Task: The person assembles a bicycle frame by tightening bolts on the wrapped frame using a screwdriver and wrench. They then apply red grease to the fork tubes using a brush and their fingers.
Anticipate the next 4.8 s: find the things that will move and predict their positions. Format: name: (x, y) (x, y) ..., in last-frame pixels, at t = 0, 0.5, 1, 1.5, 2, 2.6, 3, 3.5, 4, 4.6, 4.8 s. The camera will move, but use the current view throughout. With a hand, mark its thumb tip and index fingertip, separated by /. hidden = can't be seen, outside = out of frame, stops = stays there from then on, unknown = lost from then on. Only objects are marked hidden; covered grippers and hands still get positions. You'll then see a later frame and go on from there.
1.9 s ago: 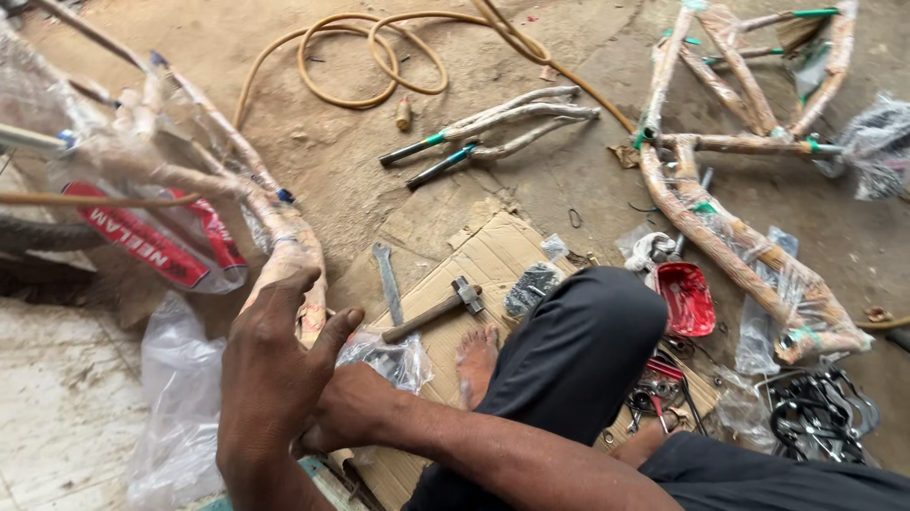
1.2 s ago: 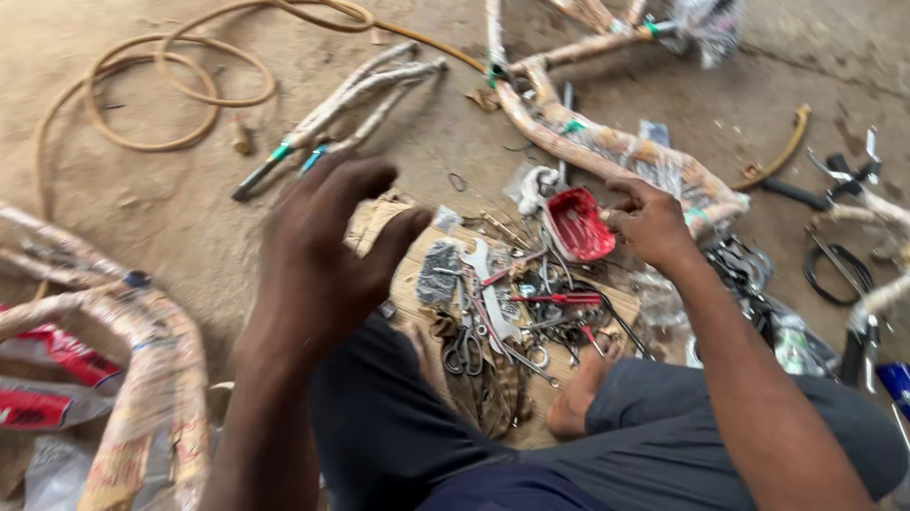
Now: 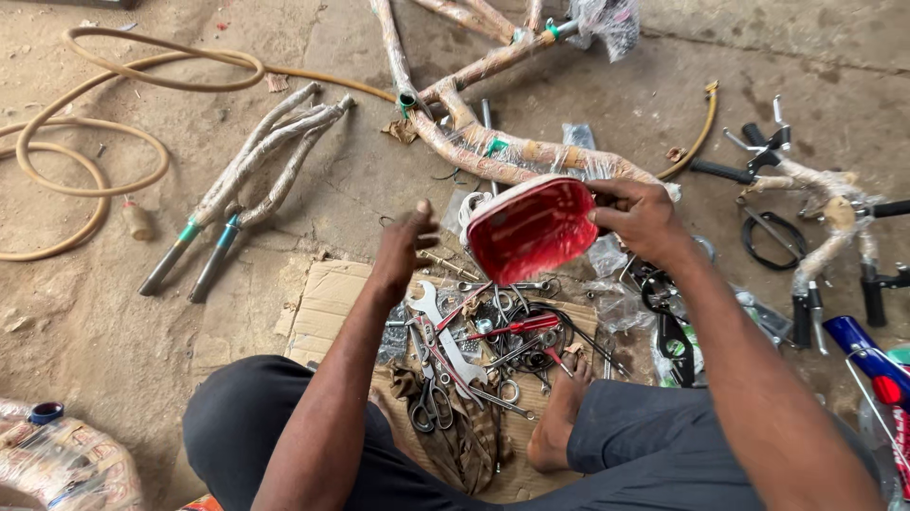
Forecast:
red grease tub: (530, 229) (513, 292) (498, 278) (505, 282) (505, 267) (513, 246) stops
wrapped bicycle fork with green collar: (235, 175) (235, 175) (235, 175) (235, 175) (235, 175) (235, 175) (235, 175) (233, 194) (235, 195) (389, 148) (442, 234)
left hand: (426, 206)/(438, 215) (449, 283)/(473, 255) (469, 265)/(459, 247) (487, 282)/(472, 243) (478, 275)/(458, 232) (491, 236)/(475, 236) (269, 207)/(277, 218) (185, 199)/(197, 207) (208, 185)/(204, 179) (410, 183)/(396, 166) (462, 277)/(459, 256)
right hand: (591, 219)/(589, 189) (583, 266)/(578, 233) (569, 298)/(540, 259) (562, 316)/(539, 283) (516, 353)/(495, 305) (539, 280)/(535, 229) (516, 271)/(513, 227) (500, 295)/(498, 257) (499, 278)/(505, 236) (565, 263)/(603, 176) (566, 271)/(616, 177)

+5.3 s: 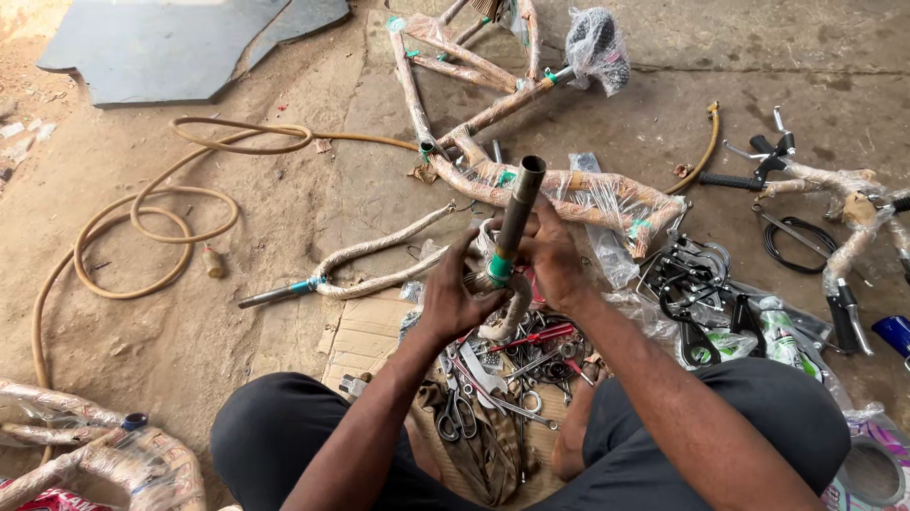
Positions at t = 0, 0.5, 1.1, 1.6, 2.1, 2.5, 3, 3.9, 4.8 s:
wrapped bicycle fork with green collar: (498, 275) (488, 281) (464, 291) (469, 282) (477, 288) (473, 290) (483, 315) (494, 263) (499, 249)
left hand: (507, 292)/(481, 234) (500, 297)/(486, 274) (484, 301)/(470, 285) (490, 291)/(476, 275) (494, 298)/(481, 278) (491, 303)/(479, 279) (502, 331)/(479, 304) (508, 284)/(492, 258) (511, 271)/(492, 244)
right hand: (508, 240)/(516, 188) (506, 278)/(526, 228) (519, 253)/(521, 206) (495, 276)/(500, 221) (519, 250)/(532, 204) (490, 281)/(490, 222) (514, 272)/(512, 223) (549, 267)/(529, 254) (538, 260)/(517, 245)

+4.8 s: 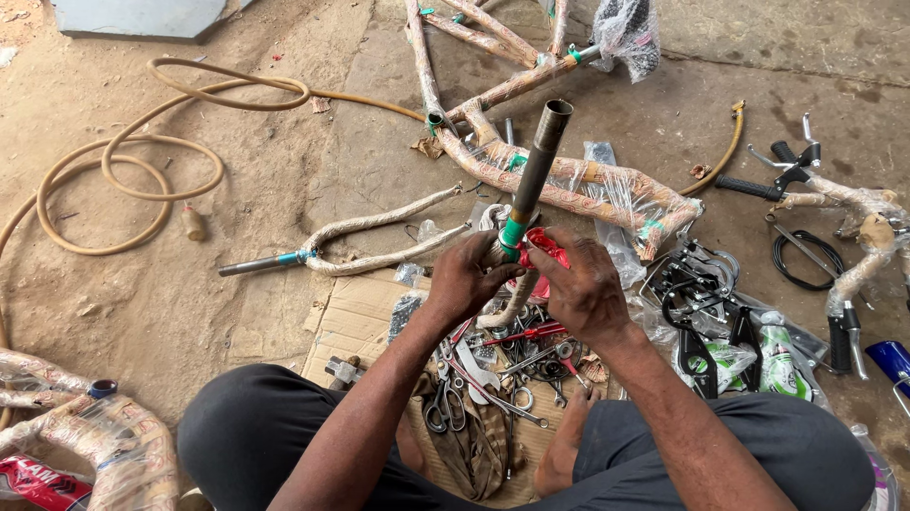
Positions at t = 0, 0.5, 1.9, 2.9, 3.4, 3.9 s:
wrapped bicycle fork with green collar: (509, 244) (517, 231) (404, 163) (425, 158) (401, 170) (395, 170)
left hand: (523, 273)/(504, 241) (531, 245)/(518, 176) (453, 106)/(430, 105) (475, 132)/(435, 96) (444, 129)/(408, 134) (433, 138)/(411, 145)
right hand: (553, 263)/(533, 246) (536, 272)/(557, 209) (480, 260)/(462, 203) (465, 244)/(463, 167) (480, 229)/(526, 157) (429, 205)/(484, 184)

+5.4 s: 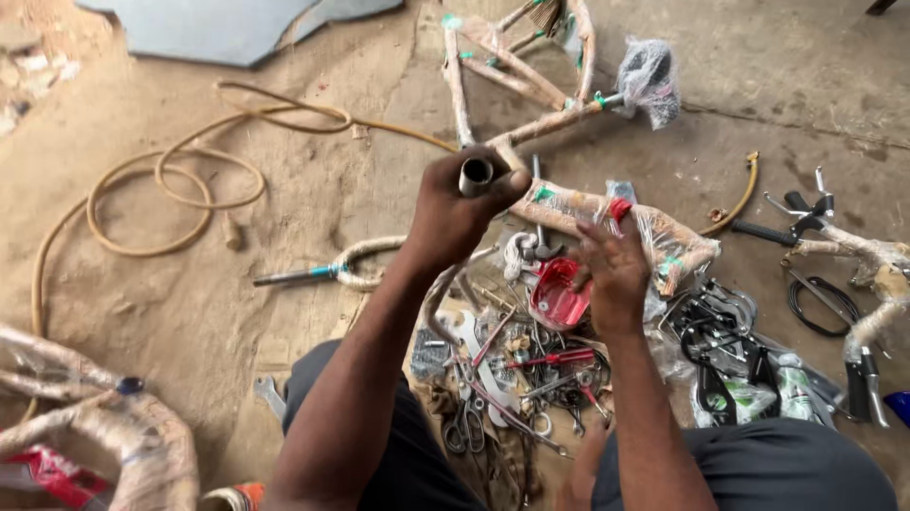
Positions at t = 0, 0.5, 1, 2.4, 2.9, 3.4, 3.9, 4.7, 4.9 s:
wrapped bicycle fork with green collar: (471, 199) (470, 228) (452, 262) (437, 178) (413, 166) (411, 170) (421, 234) (418, 173) (405, 169)
left hand: (525, 181)/(508, 187) (533, 188)/(516, 195) (503, 173)/(497, 186) (481, 130)/(450, 147) (458, 126)/(451, 136) (460, 126)/(454, 150) (488, 161)/(477, 183) (467, 136)/(459, 158) (450, 133)/(444, 157)
right hand: (586, 246)/(623, 203) (613, 242)/(624, 196) (513, 288)/(528, 227) (489, 272)/(501, 229) (478, 277)/(454, 256) (494, 268)/(500, 221) (493, 255)/(460, 248) (478, 283)/(476, 226) (465, 305)/(470, 247)

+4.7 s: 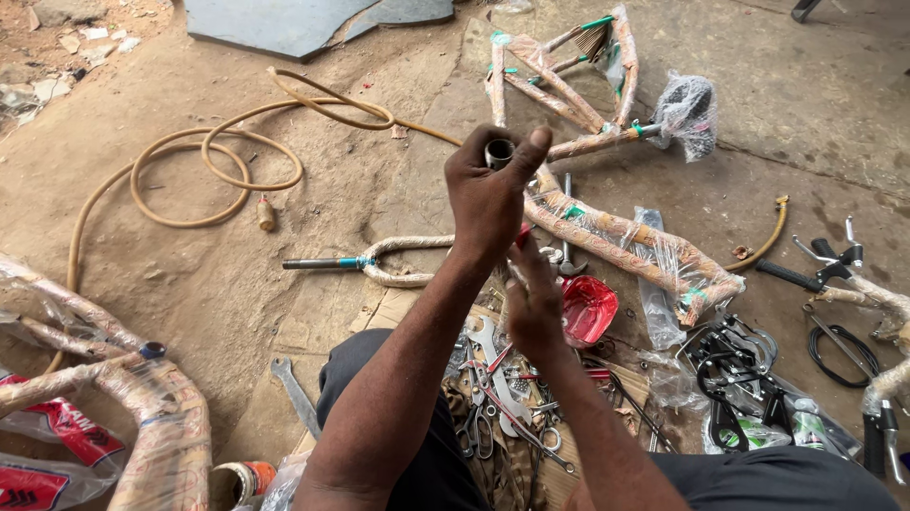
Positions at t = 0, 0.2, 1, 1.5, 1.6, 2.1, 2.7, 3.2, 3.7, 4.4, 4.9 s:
wrapped bicycle fork with green collar: (498, 163) (483, 159) (367, 307) (385, 302) stops
wrapped bicycle fork with blue collar: (380, 261) (380, 261) (380, 261) (380, 261) (384, 259) (389, 237) (547, 265) (566, 297) (540, 278) (533, 263) (556, 181)
left hand: (541, 136)/(527, 158) (524, 132)/(511, 155) (470, 329)/(461, 325) (445, 287)/(439, 290) (411, 271)/(407, 277) (398, 232)/(393, 232) (541, 293)/(539, 283) (612, 256)/(589, 195) (615, 209)/(585, 224) (605, 185)/(573, 203) (593, 161)/(584, 161)
right hand: (517, 285)/(523, 228) (503, 304)/(518, 247) (585, 284)/(608, 249) (568, 278)/(582, 251) (564, 276)/(577, 252) (547, 268)/(564, 236) (661, 256)/(694, 222) (671, 244)/(610, 223) (549, 310)/(593, 268) (596, 298)/(601, 248) (568, 266)/(589, 222)

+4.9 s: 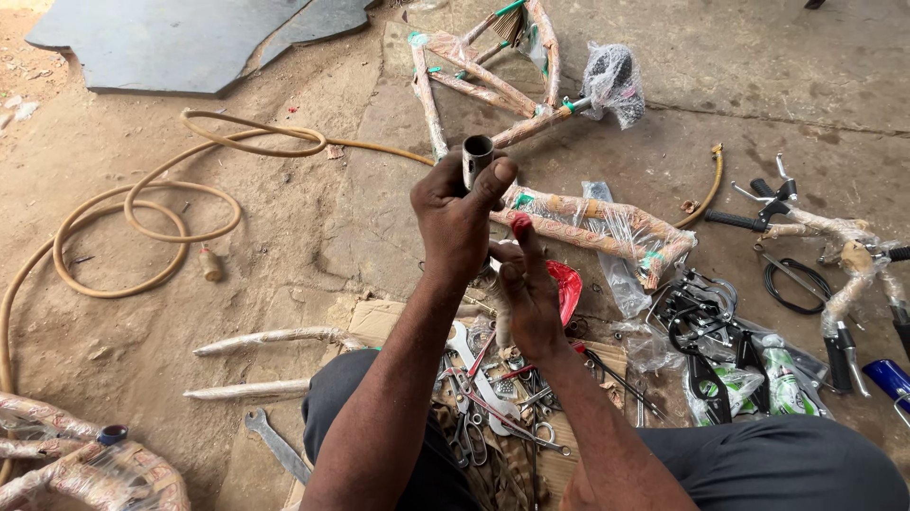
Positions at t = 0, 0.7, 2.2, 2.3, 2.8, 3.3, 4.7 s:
wrapped bicycle fork with blue collar: (476, 192) (442, 244) (402, 191) (391, 197) (408, 239) (432, 260) (417, 277)
left hand: (508, 166)/(502, 164) (453, 162)/(442, 167) (434, 152)/(424, 181) (416, 153)/(409, 178) (486, 257)/(470, 237) (491, 283)/(491, 286) (482, 291)/(480, 291)
right hand: (513, 269)/(526, 220) (500, 265)/(505, 223) (431, 281)/(451, 239) (458, 274)/(479, 232) (573, 293)/(561, 257) (554, 328)/(532, 311) (550, 349)/(526, 346)

